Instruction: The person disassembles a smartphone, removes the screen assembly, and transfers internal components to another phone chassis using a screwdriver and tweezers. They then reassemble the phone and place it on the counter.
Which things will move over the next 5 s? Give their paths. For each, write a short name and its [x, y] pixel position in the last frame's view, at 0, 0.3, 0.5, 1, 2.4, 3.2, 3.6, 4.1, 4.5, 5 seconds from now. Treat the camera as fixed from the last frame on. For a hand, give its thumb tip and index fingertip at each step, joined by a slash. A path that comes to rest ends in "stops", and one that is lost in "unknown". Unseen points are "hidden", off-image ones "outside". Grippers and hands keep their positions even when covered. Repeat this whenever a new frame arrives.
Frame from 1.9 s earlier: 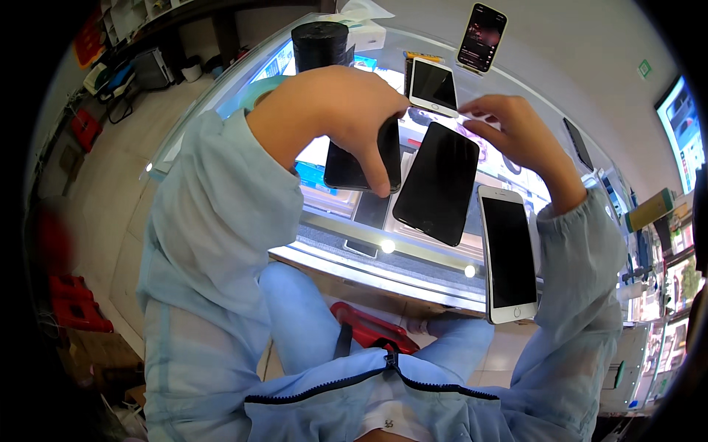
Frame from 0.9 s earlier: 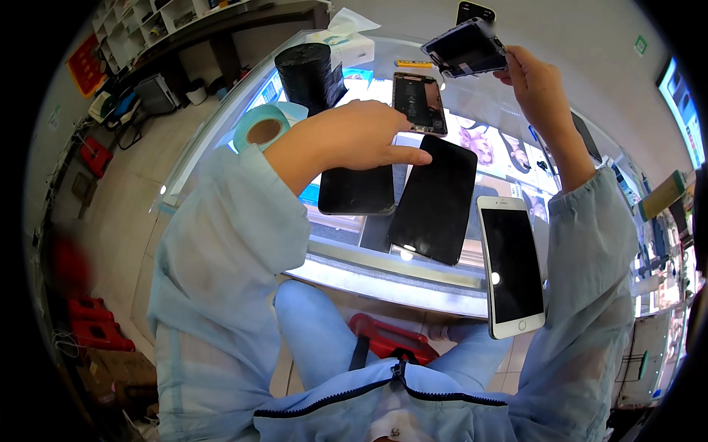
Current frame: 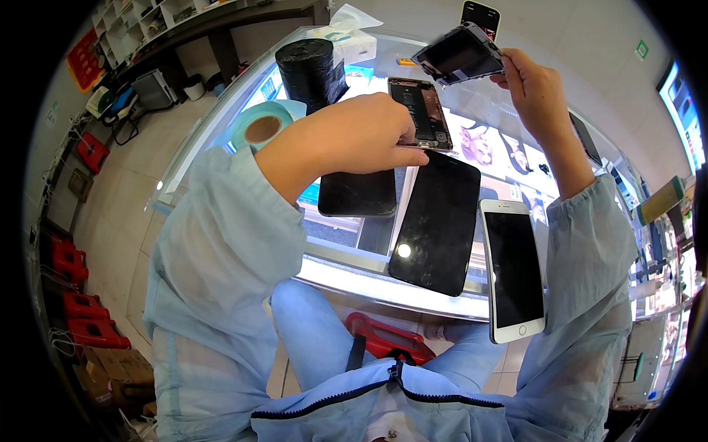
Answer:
white phone screen assembly: [459, 55] [474, 46] [510, 53] [547, 117] [492, 138] stops
rose gold phone chassis: [420, 114] [421, 114] [420, 111] [415, 105] [537, 244] [536, 249] stops
small black camera module: hidden hidden hidden hidden [573, 183] [563, 194] [554, 198] [557, 195] [591, 169] [602, 180]
left hand: [420, 162]/[397, 144] [427, 141]/[394, 124] [436, 144]/[389, 128] [447, 116]/[407, 88] [526, 260]/[530, 164] [523, 278]/[539, 177] [525, 274]/[535, 184] [526, 273]/[534, 182] [519, 273]/[527, 180] [515, 273]/[517, 178]
right hand: [503, 58]/[499, 56] [520, 51]/[516, 47] [558, 64]/[551, 63] [566, 124]/[563, 124] [567, 214]/[566, 168] [567, 199]/[571, 183] [564, 207]/[558, 191] [563, 199]/[564, 185] [598, 172]/[579, 153] [608, 179]/[588, 157]

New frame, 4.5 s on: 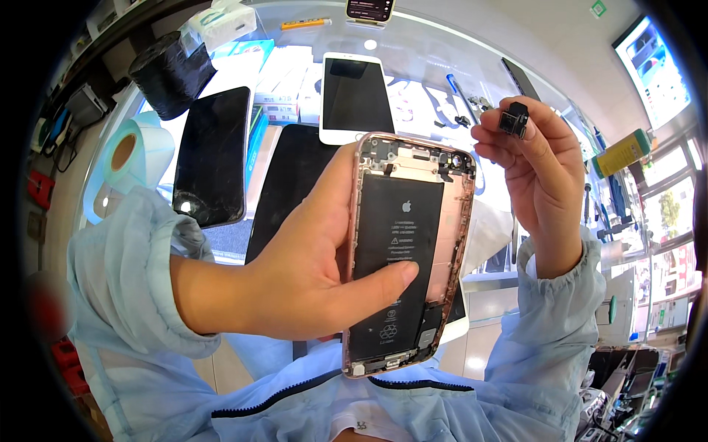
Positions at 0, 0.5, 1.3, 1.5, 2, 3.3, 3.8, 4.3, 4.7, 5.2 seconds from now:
white phone screen assembly: [356, 97] [356, 97] [356, 97] [356, 97] [356, 97] [385, 51] [278, 93] [295, 50] [287, 70] [292, 75]
rose gold phone chassis: [407, 253] [407, 255] [372, 219] [359, 198] [324, 172] [303, 77] [291, 106] [299, 57] [291, 80] hidden
small black camera module: [514, 120] [531, 138] [500, 131] [476, 145] [457, 143] [466, 143] stops
left hand: [403, 279]/[409, 147] [397, 279]/[398, 145] [370, 179]/[371, 121] [349, 151]/[353, 103] [306, 118]/[320, 91] [249, 22]/[288, 33] [271, 40]/[296, 44] [244, 21]/[258, 19] [240, 19]/[250, 16] [340, 272]/[399, 173]
right hand: [530, 124]/[499, 99] [547, 134]/[510, 104] [508, 129]/[496, 119] [484, 146]/[481, 139] [471, 148]/[466, 144] [414, 81]/[416, 49] [305, 139]/[314, 87] [311, 82]/[327, 50] [281, 100]/[313, 74] [453, 331]/[439, 268]

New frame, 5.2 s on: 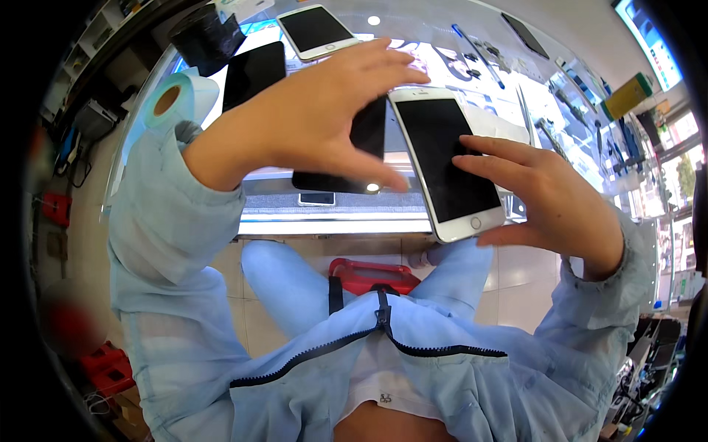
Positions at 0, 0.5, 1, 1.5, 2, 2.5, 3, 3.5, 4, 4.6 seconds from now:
large white phone screen assembly: [446, 162] [450, 166] [451, 105] [424, 35] [419, 39] [414, 60] [415, 63] stops
silver phone chassis: hidden [449, 171] [438, 180] stops
metal tweezers: [524, 115] [524, 115] [524, 115] [524, 115] [524, 115] [536, 115] [535, 172] [515, 178] [515, 174] [510, 199]
left hand: [381, 173]/[424, 79] [403, 232]/[470, 106] [422, 111]/[427, 93] [408, 79]/[397, 62] [395, 80]/[396, 35] [396, 79]/[398, 28] [405, 77]/[402, 25] [403, 77]/[400, 27] [402, 76]/[400, 32] [399, 77]/[402, 34]
right hand: [492, 230]/[470, 159] [480, 236]/[472, 174] [530, 117]/[501, 77] [514, 47]/[504, 32] [546, 115]/[532, 110] [546, 101]/[544, 98] [544, 219]/[541, 181] [520, 211]/[531, 206] [521, 206]/[535, 202] [512, 223]/[516, 223]

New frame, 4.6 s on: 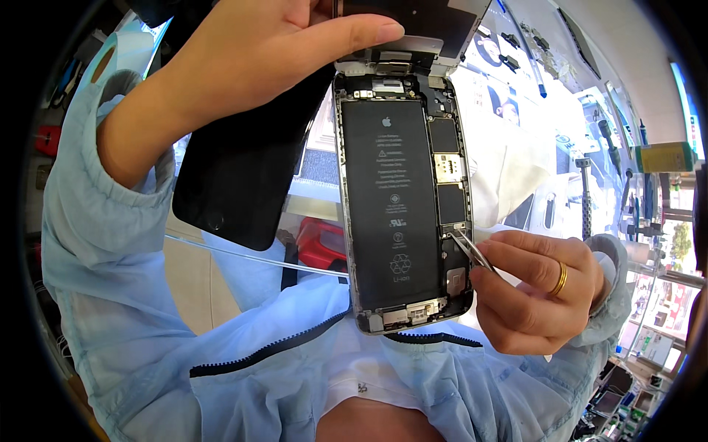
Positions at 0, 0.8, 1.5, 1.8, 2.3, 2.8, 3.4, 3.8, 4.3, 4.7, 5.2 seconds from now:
large white phone screen assembly: [418, 28] [432, 32] [435, 10] [441, 11] [440, 10] [440, 10] [439, 10] [442, 8] [444, 9] [470, 5] [457, 4]
silver phone chassis: [405, 200] [400, 211] [405, 207] [405, 207] [405, 207] [405, 207] [405, 207] [405, 207] [405, 207] [400, 216] [416, 210]
metal tweezers: [496, 281] [540, 275] [528, 186] [538, 173] [542, 145] [512, 210] [549, 189] [546, 181] [507, 213] [499, 215] [494, 213]
left hand: [379, 38]/outside [391, 52]/outside [393, 51]/outside [388, 55]/outside [391, 53]/outside [386, 52]/outside [388, 54]/outside [386, 53]/outside [384, 54]/outside [382, 64]/outside [384, 67]/[404, 7]
right hand: [490, 288]/[495, 290] [493, 278]/[500, 285] [503, 173]/[505, 164] [503, 168]/[509, 153] [506, 145]/[508, 128] [491, 196]/[490, 188] [519, 186]/[525, 169] [509, 172]/[513, 154] [484, 205]/[487, 192] [480, 212]/[476, 196] [480, 208]/[473, 192]

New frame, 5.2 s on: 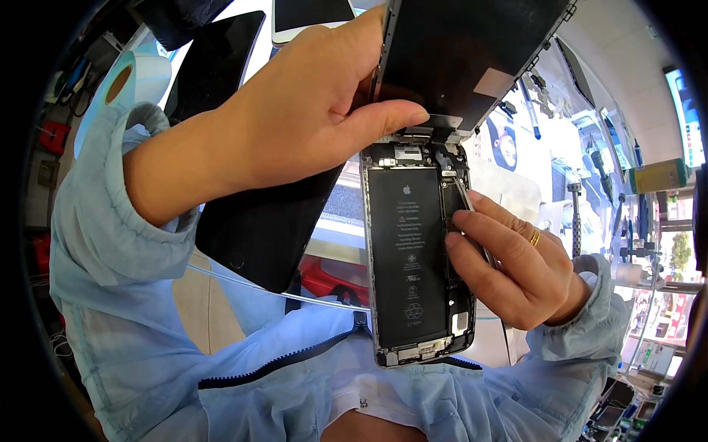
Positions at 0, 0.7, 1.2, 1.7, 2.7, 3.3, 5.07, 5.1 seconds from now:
large white phone screen assembly: [465, 62] [461, 63] [458, 64] [464, 64] [399, 26] [411, 25] [417, 41] [417, 41]
metal tweezers: [487, 252] [518, 239] [533, 239] [518, 260] [530, 223] [505, 239] stops
left hand: [396, 121]/[417, 62] [403, 123]/[417, 57] [401, 119]/[420, 48] [401, 122]/[420, 53] [383, 45]/outside [384, 62]/outside [406, 91]/[422, 18] [407, 91]/[423, 17]
right hand: [475, 247]/[469, 235] [504, 234]/[510, 218] [510, 227]/[517, 215] [506, 233]/[510, 226] [538, 181]/[534, 170] [518, 110]/[516, 97] [478, 147]/[486, 140] [474, 150]/[483, 140]

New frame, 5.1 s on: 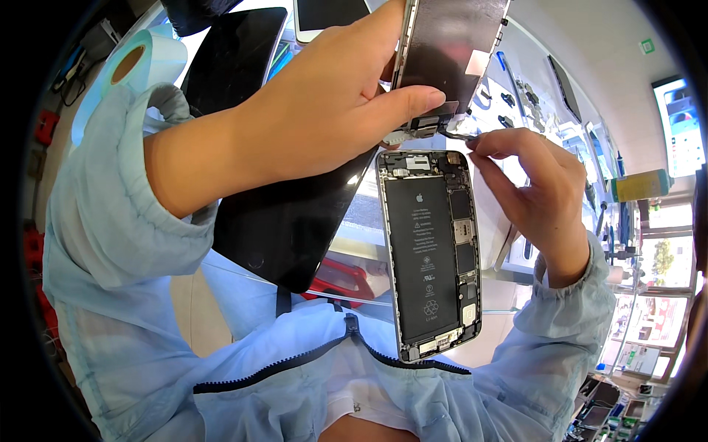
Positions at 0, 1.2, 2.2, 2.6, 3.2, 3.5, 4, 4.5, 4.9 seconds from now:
large white phone screen assembly: [446, 60] [397, 44] [404, 45] [398, 42] [401, 45] [399, 45] [402, 46] [405, 48] [411, 52]
small black camera module: [454, 159] [453, 155] [453, 152] [453, 150] [451, 151] [447, 148] [454, 146] [534, 134] [534, 138]
left hand: [435, 103]/[451, 38] [417, 40]/[422, 48] [418, 41]/[423, 45] [415, 38]/[418, 47] [416, 42]/[419, 46] [414, 43]/[418, 45] [419, 42]/[421, 45] [413, 38]/[421, 49] [409, 35]/[424, 51]
right hand: [481, 159]/[492, 151] [465, 156]/[471, 139] [469, 156]/[466, 143] [466, 154]/[465, 142] [469, 158]/[462, 144] [480, 165]/[463, 147] [486, 158]/[474, 140] [543, 134]/[540, 127] [543, 137]/[540, 131]

